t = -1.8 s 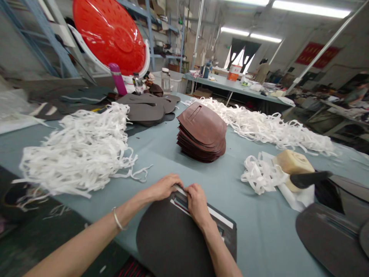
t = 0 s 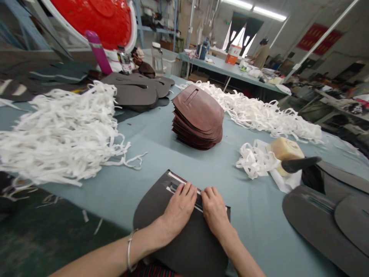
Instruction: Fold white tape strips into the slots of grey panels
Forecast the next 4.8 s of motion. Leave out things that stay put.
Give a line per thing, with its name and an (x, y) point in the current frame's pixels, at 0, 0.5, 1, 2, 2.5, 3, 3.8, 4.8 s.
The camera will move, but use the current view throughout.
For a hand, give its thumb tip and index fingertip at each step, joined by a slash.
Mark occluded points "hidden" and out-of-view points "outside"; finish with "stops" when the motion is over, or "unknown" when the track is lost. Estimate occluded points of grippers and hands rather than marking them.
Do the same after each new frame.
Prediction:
grey slotted panel with brown back: (183, 229) (183, 218) (181, 191) (178, 196) (178, 180) stops
white tape strip: (198, 192) (197, 188) (184, 218) (175, 225) (168, 202) stops
white tape strip: hidden hidden hidden (185, 192) (174, 191) (172, 201) (173, 198) (173, 197)
left hand: (192, 199)/(199, 190) (174, 220)/(174, 199) (168, 173)/(174, 166) (161, 184)/(162, 185) (190, 195)/(189, 195) (148, 194)/(147, 199) (143, 188)/(143, 192) (151, 206)/(160, 192)
right hand: (206, 197)/(202, 198) (206, 195)/(202, 192) (184, 214)/(189, 218) (204, 195)/(203, 200) (195, 196)/(198, 204) (195, 208)/(197, 214) (197, 207)/(198, 213) (201, 207)/(198, 205)

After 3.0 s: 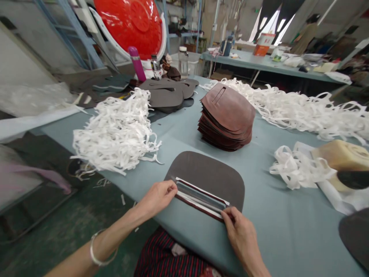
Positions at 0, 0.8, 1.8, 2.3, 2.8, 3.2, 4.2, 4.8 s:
white tape strip: (198, 199) (199, 196) (199, 195) (197, 188) (194, 186) (204, 196) (201, 197) (194, 191)
left hand: (177, 189)/(176, 194) (172, 183)/(172, 187) (179, 201)/(187, 189) (182, 187)/(186, 179) (179, 185)/(181, 178) (179, 184)/(182, 176) (181, 187)/(187, 181) (182, 189)/(189, 183)
right hand: (223, 211)/(224, 217) (225, 210)/(224, 217) (228, 211)/(225, 209) (216, 197)/(214, 200) (212, 195)/(212, 198) (186, 182)/(180, 179) (223, 213)/(217, 212) (200, 202)/(195, 195)

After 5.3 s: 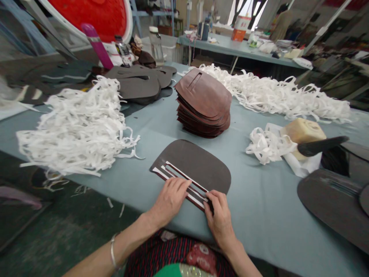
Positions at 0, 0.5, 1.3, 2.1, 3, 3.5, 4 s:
white tape strip: (189, 189) (182, 183) (183, 183) (185, 183) (187, 187) stops
left hand: (185, 192)/(192, 183) (192, 204)/(200, 195) (195, 209)/(200, 202) (196, 208)/(203, 197) (180, 191)/(182, 177) (175, 183)/(177, 171) (186, 193)/(191, 179)
right hand: (209, 202)/(204, 195) (210, 203)/(205, 198) (207, 201)/(205, 204) (211, 207)/(205, 206) (203, 210)/(199, 202) (202, 211)/(203, 202) (202, 210)/(203, 203)

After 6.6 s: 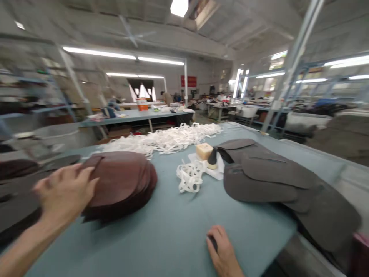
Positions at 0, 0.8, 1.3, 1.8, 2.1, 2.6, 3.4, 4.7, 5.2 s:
grey slotted panel with brown back: hidden (299, 146) outside outside outside outside outside outside outside
white tape strip: hidden hidden hidden hidden hidden hidden hidden (154, 224) (160, 270)
right hand: (213, 236)/(210, 237) (300, 161)/(298, 162) outside (201, 241)/(203, 229) (200, 245)/(198, 241) (202, 267)/(196, 263) (205, 234)/(202, 222) (189, 184)/(186, 181) (186, 253)/(188, 261)

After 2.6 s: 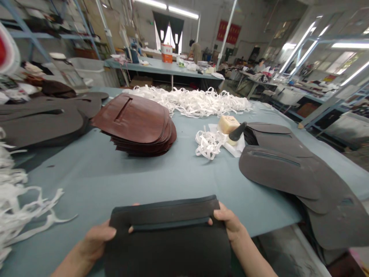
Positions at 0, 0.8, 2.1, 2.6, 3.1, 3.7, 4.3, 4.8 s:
grey slotted panel with brown back: (167, 245) (178, 210) (173, 232) (173, 232) (173, 232) (173, 232) (173, 232) (162, 229)
white tape strip: hidden hidden (174, 171) (175, 204) (177, 195) (175, 195) (174, 194) (179, 195)
left hand: (118, 230)/(138, 211) (145, 191)/(139, 182) (166, 178)/(167, 183) (149, 202)/(147, 209) (143, 196)/(144, 200) (146, 194)/(142, 200) (154, 207)/(159, 194) (141, 196)/(143, 187)
right hand: (214, 216)/(206, 211) (215, 194)/(213, 184) (209, 150)/(206, 147) (196, 201)/(196, 207) (204, 194)/(206, 199) (208, 193)/(208, 198) (189, 199)/(184, 193) (157, 191)/(153, 185)

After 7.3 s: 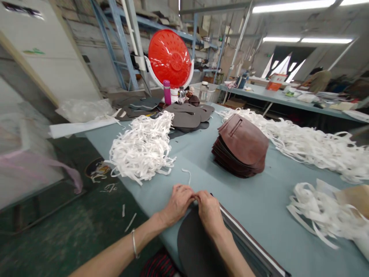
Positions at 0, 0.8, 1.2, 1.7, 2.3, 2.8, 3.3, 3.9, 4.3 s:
white tape strip: (190, 179) (233, 252) (233, 244) (235, 246) (238, 245) (239, 245) (239, 245) (238, 244) (237, 238)
left hand: (193, 197)/(195, 197) (218, 219)/(216, 224) (216, 218)/(214, 224) (215, 220)/(211, 223) (212, 215)/(211, 220) (210, 215)/(210, 218) (213, 244)/(224, 229) (216, 248)/(226, 231) (217, 235)/(225, 221)
right hand: (201, 197)/(196, 200) outside/(269, 271) (260, 269)/(256, 265) outside outside outside outside outside outside

